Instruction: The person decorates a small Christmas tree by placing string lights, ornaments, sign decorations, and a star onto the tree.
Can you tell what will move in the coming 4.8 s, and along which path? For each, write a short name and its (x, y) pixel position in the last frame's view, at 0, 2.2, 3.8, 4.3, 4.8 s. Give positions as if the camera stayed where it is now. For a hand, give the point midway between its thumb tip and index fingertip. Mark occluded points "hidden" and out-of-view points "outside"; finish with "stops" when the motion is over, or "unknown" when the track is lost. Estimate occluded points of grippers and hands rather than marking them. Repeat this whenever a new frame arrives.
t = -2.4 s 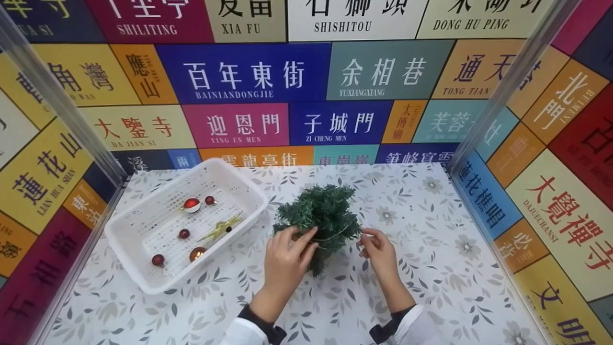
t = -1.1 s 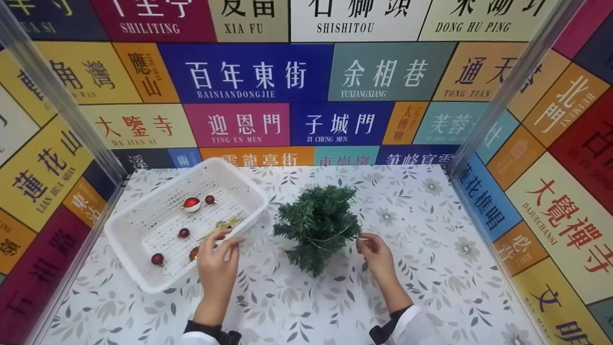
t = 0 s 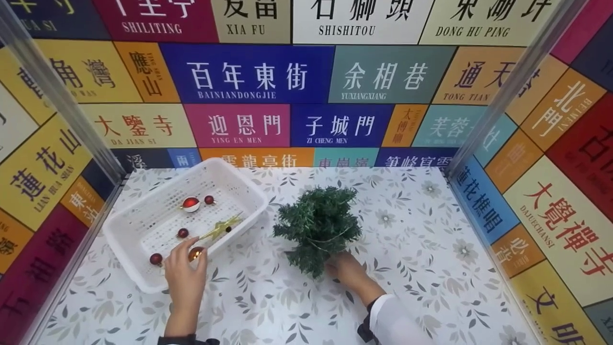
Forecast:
small dark red bauble: (155, 259) hidden (254, 255) (268, 266) (278, 270)

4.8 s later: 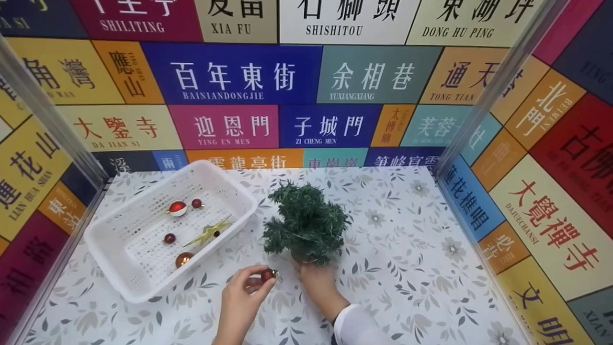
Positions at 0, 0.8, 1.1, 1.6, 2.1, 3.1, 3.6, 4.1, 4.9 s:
small dark red bauble: (267, 275) (276, 280) (278, 280) (274, 280) (276, 281) (287, 286) (289, 282) (281, 255) (284, 255)
left hand: (279, 269) (287, 274) (288, 273) (286, 273) (287, 275) (294, 266) (294, 266) (283, 243) (285, 240)
right hand: (310, 267) (296, 276) (295, 278) (303, 275) (307, 264) (296, 263) (297, 262) (292, 242) (293, 241)

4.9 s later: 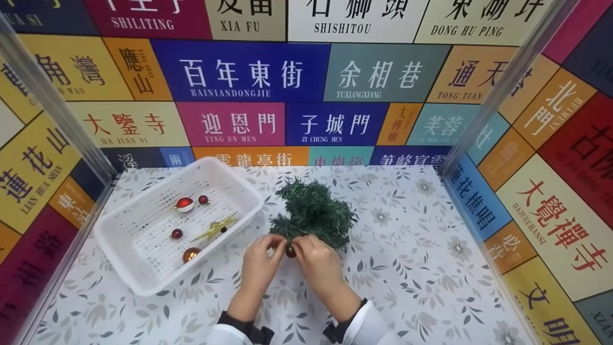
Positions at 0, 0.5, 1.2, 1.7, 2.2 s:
left hand: (292, 237) (293, 244) (290, 246) (278, 249) (268, 250)
right hand: (300, 237) (300, 240) (356, 245) (337, 255) (324, 254)

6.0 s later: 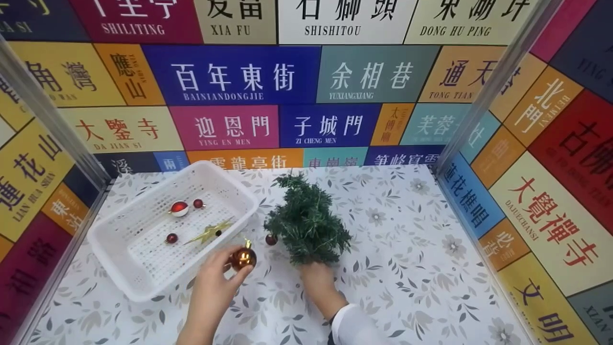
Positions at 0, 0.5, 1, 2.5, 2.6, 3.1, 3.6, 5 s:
shiny gold bauble: (243, 259) (258, 269) (271, 274) (289, 281) (289, 282) (302, 274) (297, 287) (289, 272)
left hand: (254, 253) (269, 264) (283, 268) (300, 276) (299, 276) (304, 266) (305, 267) (297, 250)
right hand: (312, 272) (309, 269) (306, 270) (310, 251) (309, 252) (304, 258) (306, 260) (310, 246)

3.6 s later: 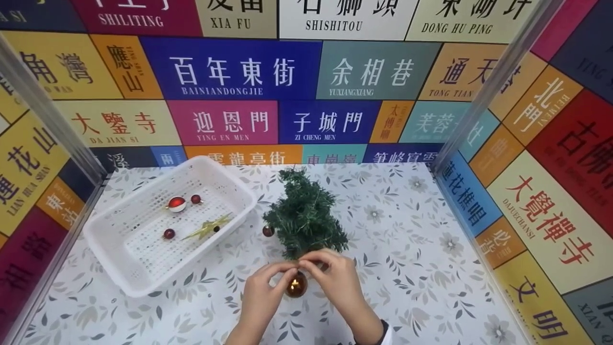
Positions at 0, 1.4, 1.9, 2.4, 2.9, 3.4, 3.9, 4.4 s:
shiny gold bauble: (295, 284) (287, 269) stops
left hand: (304, 263) (295, 247) (295, 251) (287, 248) (262, 246) (233, 239) (183, 209) (172, 208)
right hand: (305, 256) (309, 243) (308, 242) (321, 263) (314, 264) (313, 256) (317, 261) (317, 261)

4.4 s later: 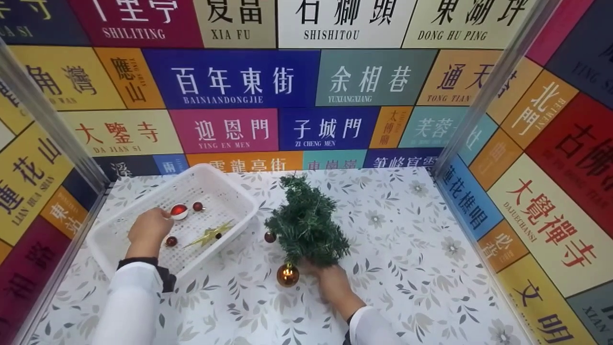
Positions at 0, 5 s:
right hand: (318, 267) (305, 285)

